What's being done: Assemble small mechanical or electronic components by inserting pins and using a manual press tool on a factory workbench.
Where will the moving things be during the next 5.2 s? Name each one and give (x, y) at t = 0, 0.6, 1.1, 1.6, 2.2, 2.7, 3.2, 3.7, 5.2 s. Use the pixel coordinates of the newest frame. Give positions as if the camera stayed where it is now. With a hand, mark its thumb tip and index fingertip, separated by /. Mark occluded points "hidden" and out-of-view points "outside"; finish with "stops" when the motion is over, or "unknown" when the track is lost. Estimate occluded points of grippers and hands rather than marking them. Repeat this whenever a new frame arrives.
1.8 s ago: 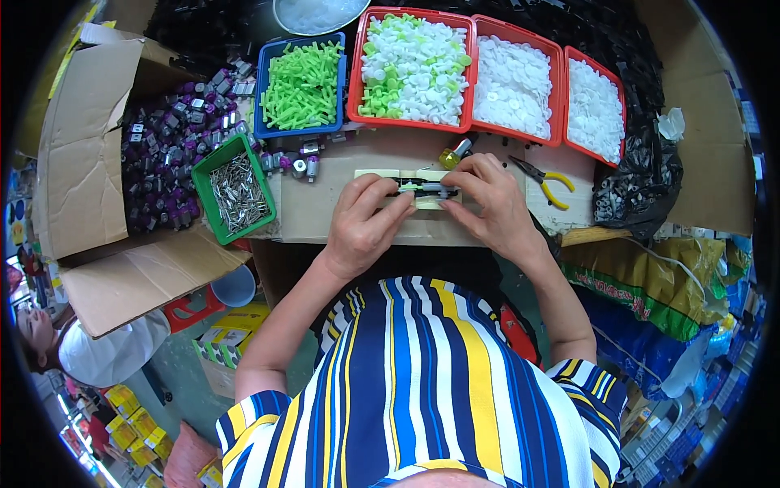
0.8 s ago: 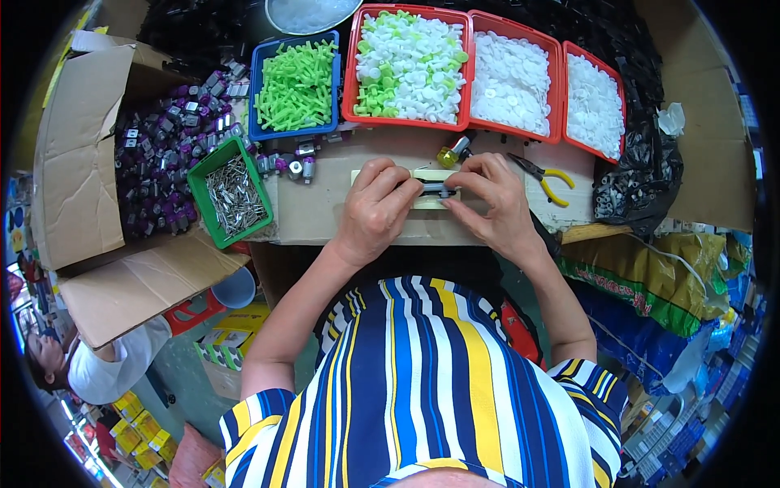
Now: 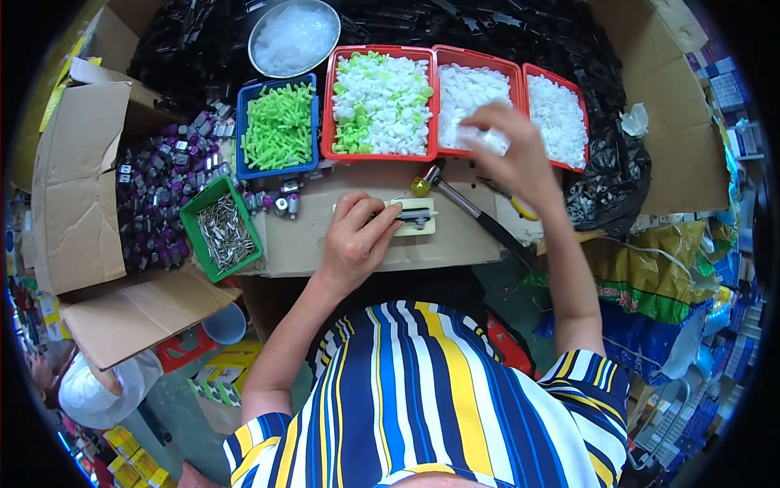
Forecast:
black plastic casing cover: hidden hidden hidden (447, 3) (388, 123) (391, 207) (385, 220) (372, 218) (383, 217)
mallet with yellow head: (475, 213) (475, 213) (475, 213) (475, 213) (475, 213) (475, 213) (475, 213) (475, 213) (479, 230)
left hand: (393, 223)/(396, 207) (342, 222)/(342, 208) (333, 221)/(332, 212) (331, 219)/(332, 208) (377, 140)/(385, 118) (368, 189)/(380, 175) (317, 195)/(313, 174) (326, 210)/(320, 189) (382, 226)/(390, 212)
right hand: (465, 140)/(464, 124) (473, 25)/(483, 17) (471, 17)/(473, 14) (449, 20)/(465, 12) (402, 167)/(418, 151) (423, 208)/(418, 178) (412, 225)/(412, 201) (399, 226)/(396, 200) (479, 250)/(476, 229)

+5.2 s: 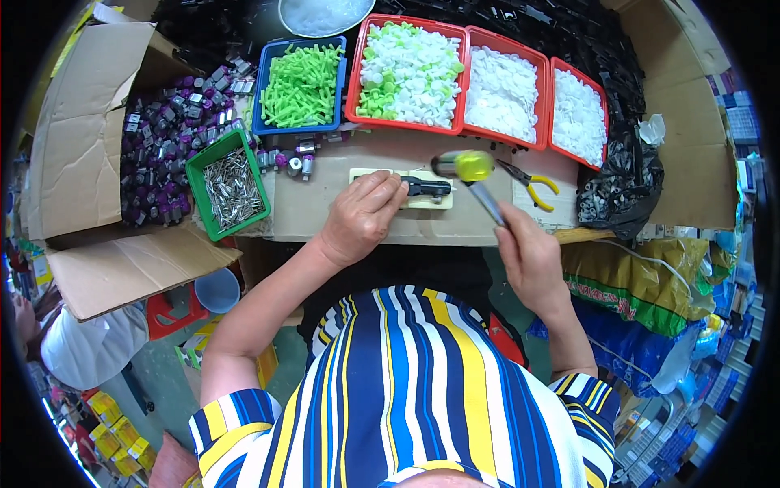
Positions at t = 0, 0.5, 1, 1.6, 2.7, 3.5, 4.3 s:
mallet with yellow head: (495, 212) (477, 223) (478, 216) (425, 205) (490, 225) (515, 234) (511, 201)
left hand: (395, 200)/(406, 185) (394, 199)/(405, 186) (412, 221)/(417, 198) (413, 227)/(418, 197) (394, 209)/(403, 189) (384, 207)/(394, 191) (408, 197)/(410, 173)
right hand: (493, 232)/(492, 211) (479, 236)/(476, 208) (483, 226)/(477, 195) (448, 216)/(436, 188) (484, 227)/(479, 199) (497, 233)/(502, 196) (500, 205)/(503, 191)

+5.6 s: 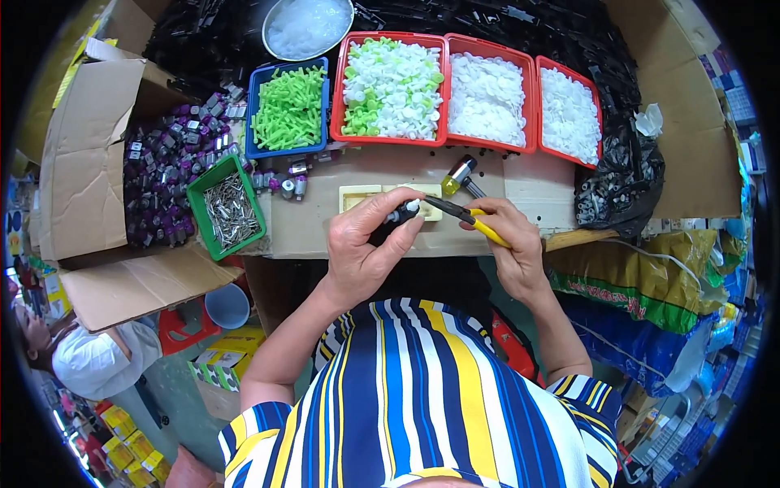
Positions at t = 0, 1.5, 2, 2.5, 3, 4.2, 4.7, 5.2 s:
black casing half with motor and mechanism: (402, 213) (414, 269) (341, 292) hidden hidden hidden hidden hidden
black plastic casing cover: (397, 216) (413, 266) (340, 290) hidden hidden hidden hidden hidden
yellow-handled pliers: (469, 216) (465, 267) (485, 232) (510, 192) stops
empty black casing half: hidden hidden hidden hidden hidden (405, 200) (392, 199) (359, 202)
left hand: (418, 221)/(417, 190) (420, 282)/(428, 277) (346, 306)/(347, 301) (308, 154)/(307, 147) outside (369, 218)/(380, 203) (353, 224)/(364, 205) (327, 231)/(327, 211)
right hand: (493, 236)/(470, 227) (465, 268)/(462, 251) (489, 237)/(487, 214) (516, 205)/(523, 180) (524, 211)/(528, 183) (504, 219)/(508, 200) (433, 213)/(427, 199) (367, 205)/(355, 188)

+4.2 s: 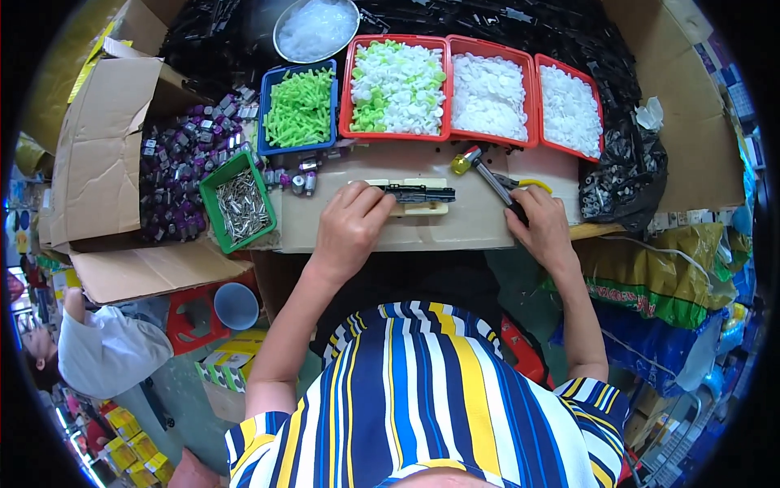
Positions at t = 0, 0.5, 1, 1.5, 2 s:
empty black casing half: (412, 193) (399, 193) (367, 196) stops
small silver and purple motor: hidden hidden (311, 180) (304, 179) (340, 193)
left hand: (377, 211)/(388, 196) (361, 218)/(372, 199) (336, 226)/(336, 205) (309, 222)/(306, 190) (336, 204)/(334, 181)
right hand: (509, 214)/(513, 195) (439, 207)/(433, 193) (374, 198)/(363, 182) (323, 185)/(317, 172) (351, 208)/(344, 180)

